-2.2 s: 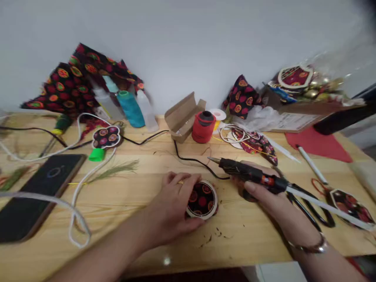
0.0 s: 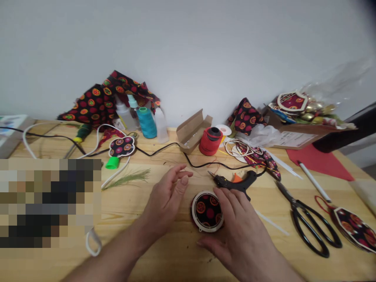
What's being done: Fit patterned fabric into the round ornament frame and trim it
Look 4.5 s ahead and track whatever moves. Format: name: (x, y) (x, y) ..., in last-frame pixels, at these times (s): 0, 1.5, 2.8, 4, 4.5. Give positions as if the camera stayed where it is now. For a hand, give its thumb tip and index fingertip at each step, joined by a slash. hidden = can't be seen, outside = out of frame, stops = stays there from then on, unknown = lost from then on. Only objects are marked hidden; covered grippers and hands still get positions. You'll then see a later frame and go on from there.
round wooden ornament with patterned fabric: (208, 211) (206, 194) (208, 190) (208, 193) (212, 189)
left hand: (186, 176)/(187, 167) (202, 196)/(207, 183) (200, 196)/(208, 180) (201, 196)/(208, 183) (204, 198)/(210, 179)
right hand: (201, 237)/(212, 192) (200, 215)/(215, 168) (217, 185)/(213, 188) (219, 191)/(217, 191) (220, 184)/(219, 187)

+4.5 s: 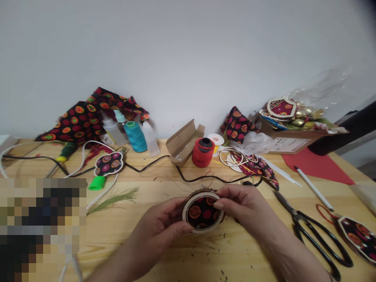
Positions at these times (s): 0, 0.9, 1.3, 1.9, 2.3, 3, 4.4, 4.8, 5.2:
round wooden ornament with patterned fabric: (203, 211) (204, 209) (202, 211) (194, 201) (190, 228) (188, 234) (183, 192) (182, 197) (186, 197)
left hand: (195, 223)/(201, 198) (192, 221)/(195, 216) (192, 216)/(198, 205) (187, 206)/(188, 204) (189, 219)/(190, 200) (196, 224)/(199, 223) (174, 181)/(183, 167) (181, 191)/(184, 184) (177, 189)/(181, 179)
right hand: (213, 204)/(212, 206) (213, 201)/(217, 207) (210, 206)/(210, 208) (204, 206)/(204, 210) (203, 228)/(213, 236) (200, 232)/(210, 241) (196, 198)/(192, 198) (198, 199)/(197, 204) (201, 194)/(197, 197)

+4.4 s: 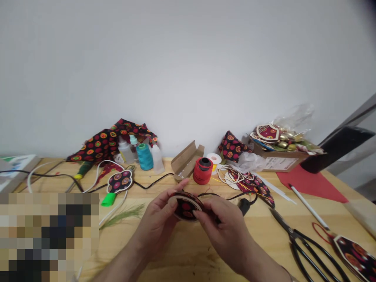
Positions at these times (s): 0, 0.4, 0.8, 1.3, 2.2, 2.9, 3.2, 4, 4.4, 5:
round wooden ornament with patterned fabric: (187, 206) (186, 211) (190, 211) (192, 213) (194, 215) (194, 222) (194, 222) (193, 222) (196, 234) (196, 234)
left hand: (180, 197)/(187, 184) (186, 205)/(188, 200) (182, 203)/(186, 194) (188, 202)/(194, 194) (190, 208)/(195, 197) (195, 212)/(198, 203) (198, 218)/(201, 208) (190, 205)/(199, 201) (196, 215)/(205, 216) (194, 211)/(203, 215)
right hand: (198, 212)/(195, 212) (200, 213)/(199, 218) (202, 209)/(199, 212) (200, 210)/(199, 206) (206, 207)/(204, 210) (201, 205)/(203, 211) (201, 206)/(203, 212) (199, 206)/(203, 214) (198, 212)/(201, 220) (198, 211)/(203, 220)

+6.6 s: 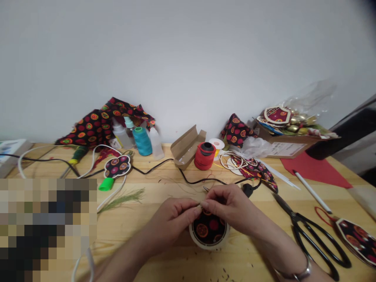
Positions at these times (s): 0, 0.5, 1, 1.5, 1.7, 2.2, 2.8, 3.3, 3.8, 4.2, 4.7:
round wooden ornament with patterned fabric: (209, 226) (211, 207) (211, 206) (211, 205) (211, 205) (209, 203) (208, 204) (206, 210) (206, 213) stops
left hand: (204, 208)/(213, 214) (200, 200)/(209, 207) (202, 204)/(210, 211) (201, 202)/(210, 206) (201, 203)/(209, 204) (215, 224)/(213, 199) (211, 219)/(211, 200) (201, 199)/(207, 196) (203, 207)/(210, 197) (204, 208)/(209, 206) (203, 204)/(209, 204)
right hand: (202, 203)/(206, 212) (208, 184)/(213, 193) (209, 182)/(213, 193) (209, 181)/(214, 192) (210, 181)/(214, 192) (209, 181)/(211, 192) (209, 182)/(212, 193) (205, 188)/(209, 197) (203, 194)/(208, 202) stops

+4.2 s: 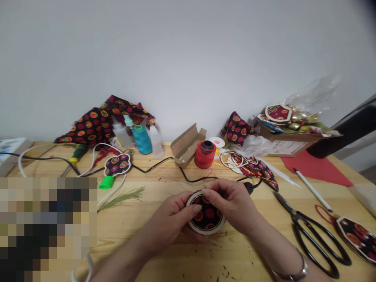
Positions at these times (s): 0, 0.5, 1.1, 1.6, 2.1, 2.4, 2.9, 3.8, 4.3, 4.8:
round wooden ornament with patterned fabric: (206, 211) (204, 211) (202, 205) (198, 200) (191, 189) (187, 185) (190, 191) (178, 230) (181, 233) (182, 235)
large black scissors: (303, 223) (303, 223) (303, 225) (304, 226) (311, 251) (253, 240) (280, 246) (223, 258) (223, 257) (227, 261)
left hand: (204, 206)/(209, 204) (203, 202)/(209, 202) (199, 197)/(206, 190) (196, 193)/(202, 187) (189, 186)/(192, 181) (184, 181)/(188, 178) (188, 186)/(194, 183) (178, 228)/(179, 216) (180, 230)/(181, 220) (185, 232)/(183, 220)

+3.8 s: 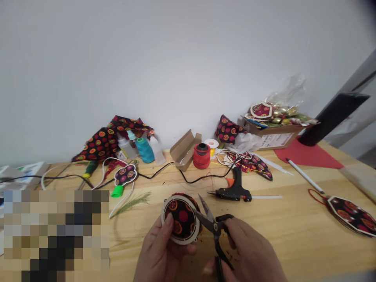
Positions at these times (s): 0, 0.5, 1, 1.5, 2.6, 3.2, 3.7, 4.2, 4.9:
round wooden ornament with patterned fabric: (182, 219) (184, 221) (184, 221) (184, 222) (189, 225) (189, 225) (192, 228) (190, 226) (194, 227)
large black scissors: (220, 237) (220, 235) (223, 238) (228, 238) (234, 238) (239, 235) (238, 239) stops
left hand: (181, 216)/(182, 209) (183, 218)/(184, 212) (186, 218)/(185, 211) (184, 217)/(187, 211) (186, 219)/(191, 211) (184, 219)/(190, 212) (190, 220)/(195, 213) (186, 218)/(190, 212) (190, 220)/(195, 214)
right hand: (218, 255)/(218, 232) (216, 253)/(220, 236) (215, 259)/(221, 241) (212, 257)/(224, 242) (221, 260)/(235, 255) (234, 251)/(243, 253) (237, 256)/(243, 258) (234, 262)/(244, 254) (235, 259)/(244, 259)

